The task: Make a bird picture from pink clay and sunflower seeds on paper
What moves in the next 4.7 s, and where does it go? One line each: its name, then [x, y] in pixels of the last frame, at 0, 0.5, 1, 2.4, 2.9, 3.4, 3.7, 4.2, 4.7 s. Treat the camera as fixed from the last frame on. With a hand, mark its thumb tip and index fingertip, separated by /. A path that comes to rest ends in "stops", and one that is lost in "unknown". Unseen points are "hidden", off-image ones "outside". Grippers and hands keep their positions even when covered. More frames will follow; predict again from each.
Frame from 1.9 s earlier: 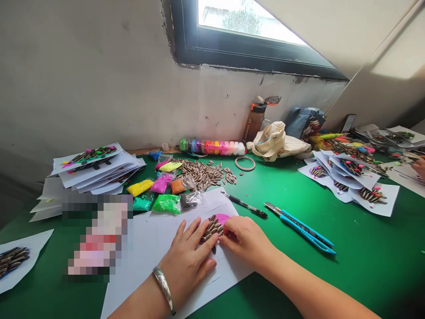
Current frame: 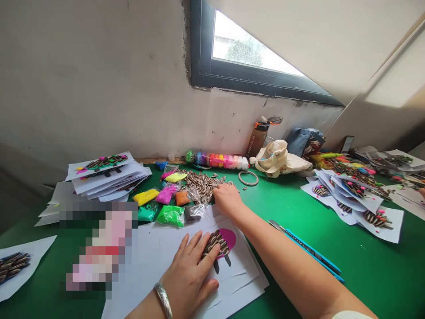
striped sunflower seed: [214, 188] [223, 198] [222, 227] [224, 231] hidden hidden hidden hidden hidden
striped sunflower seed: hidden hidden hidden hidden hidden [207, 199] [228, 206] [225, 230] [224, 230]
left hand: [205, 273]/[220, 247] [207, 272]/[221, 248] [217, 259]/[223, 237] [220, 262]/[223, 238] [219, 263]/[224, 238] [219, 266]/[223, 239] stops
right hand: [217, 198]/[215, 199] [227, 204]/[222, 201] [229, 226]/[222, 229] [229, 228]/[228, 234] [228, 208]/[225, 213] [211, 202]/[209, 204] [233, 209]/[228, 213] [233, 234]/[226, 238] [231, 230]/[228, 236]

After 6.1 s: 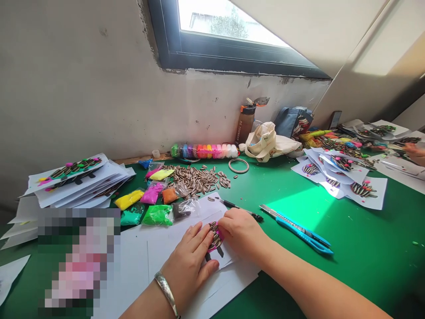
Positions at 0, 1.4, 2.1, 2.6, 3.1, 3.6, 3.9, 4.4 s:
left hand: [214, 258]/[215, 233] [203, 250]/[203, 229] [200, 251]/[204, 234] [210, 263]/[219, 237] [212, 264]/[220, 237] [211, 266]/[218, 238] stops
right hand: [224, 223]/[226, 231] [226, 225]/[219, 230] [227, 225]/[221, 230] [227, 225]/[221, 230] [225, 225]/[222, 231] [223, 227]/[221, 234] [227, 227]/[226, 234] [230, 214]/[225, 219]

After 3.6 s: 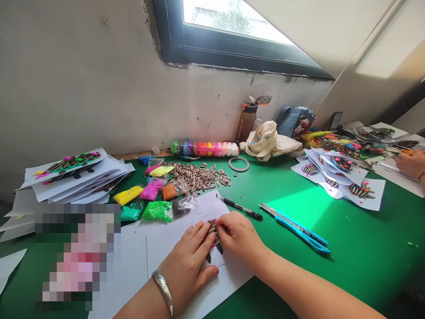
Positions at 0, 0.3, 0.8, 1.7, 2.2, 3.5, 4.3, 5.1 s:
striped sunflower seed: hidden hidden hidden [199, 187] [216, 198] [220, 225] [219, 227] [221, 231]
left hand: [210, 262]/[218, 235] [210, 262]/[217, 235] [209, 263]/[218, 235] [215, 279]/[217, 238] [207, 266]/[218, 236] stops
right hand: [222, 224]/[220, 231] [226, 224]/[225, 232] [230, 212]/[225, 216] [206, 189]/[204, 195] [222, 200]/[216, 204] [227, 227]/[224, 231] [224, 229]/[227, 236] [227, 230]/[229, 238]

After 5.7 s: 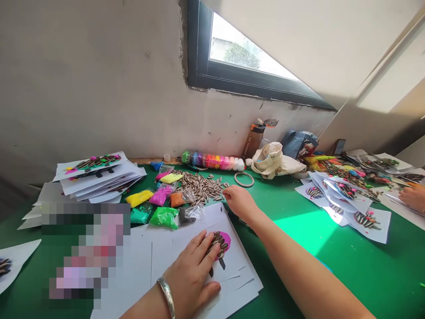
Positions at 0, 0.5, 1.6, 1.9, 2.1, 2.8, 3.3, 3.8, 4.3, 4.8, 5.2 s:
striped sunflower seed: hidden [218, 189] [224, 228] [224, 229] [222, 230] [224, 231] hidden hidden hidden hidden hidden
striped sunflower seed: hidden hidden hidden hidden hidden hidden hidden [225, 189] [235, 230] [229, 231] [226, 232]
left hand: [209, 278]/[221, 245] [211, 277]/[221, 244] [224, 278]/[228, 241] [224, 276]/[228, 240] [223, 275]/[228, 240] [222, 275]/[227, 241] [221, 276]/[227, 241] [219, 273]/[227, 240] [214, 265]/[224, 240] [217, 270]/[225, 241] [218, 271]/[226, 241]
right hand: [228, 193]/[224, 198] [225, 198]/[220, 198] [228, 227]/[224, 229] [228, 227]/[224, 230] [227, 228]/[224, 231] [232, 231]/[227, 237] [238, 212]/[232, 215] [230, 196]/[226, 199] [239, 225]/[234, 228] [234, 229]/[229, 232] [232, 229]/[228, 233]

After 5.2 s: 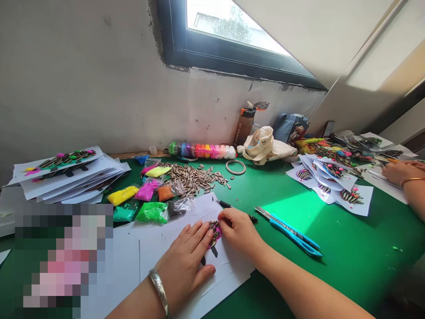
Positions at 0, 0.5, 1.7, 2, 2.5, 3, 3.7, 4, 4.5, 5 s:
striped sunflower seed: hidden hidden [226, 183] [225, 183] [221, 226] [219, 225] [220, 227] [223, 229] [222, 228] [220, 226]
right hand: [223, 219]/[219, 224] [221, 223]/[217, 224] [229, 183]/[229, 188] [229, 186]/[227, 190] [225, 224]/[223, 228] [223, 224]/[222, 230] [226, 226]/[225, 232] [228, 227]/[226, 231] [227, 226]/[224, 230] [227, 226]/[222, 230]

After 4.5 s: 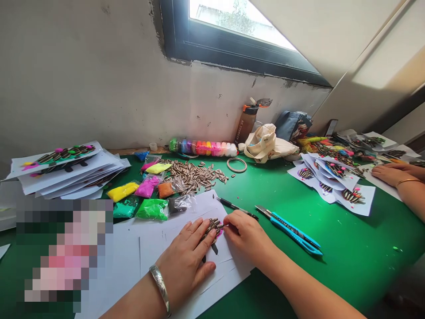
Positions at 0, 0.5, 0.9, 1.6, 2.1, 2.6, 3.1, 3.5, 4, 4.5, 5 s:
left hand: [210, 258]/[219, 232] [211, 257]/[218, 232] [210, 258]/[218, 232] [210, 258]/[218, 232] [211, 258]/[217, 232] [205, 256]/[215, 225] [187, 261]/[189, 234] [191, 268]/[195, 239] [188, 266]/[189, 236] [181, 267]/[187, 252] [184, 269]/[187, 249]
right hand: [227, 224]/[224, 228] [227, 224]/[222, 228] [226, 225]/[221, 228] [226, 222]/[218, 222] [225, 222]/[220, 228] [227, 221]/[221, 223] [228, 221]/[225, 228] stops

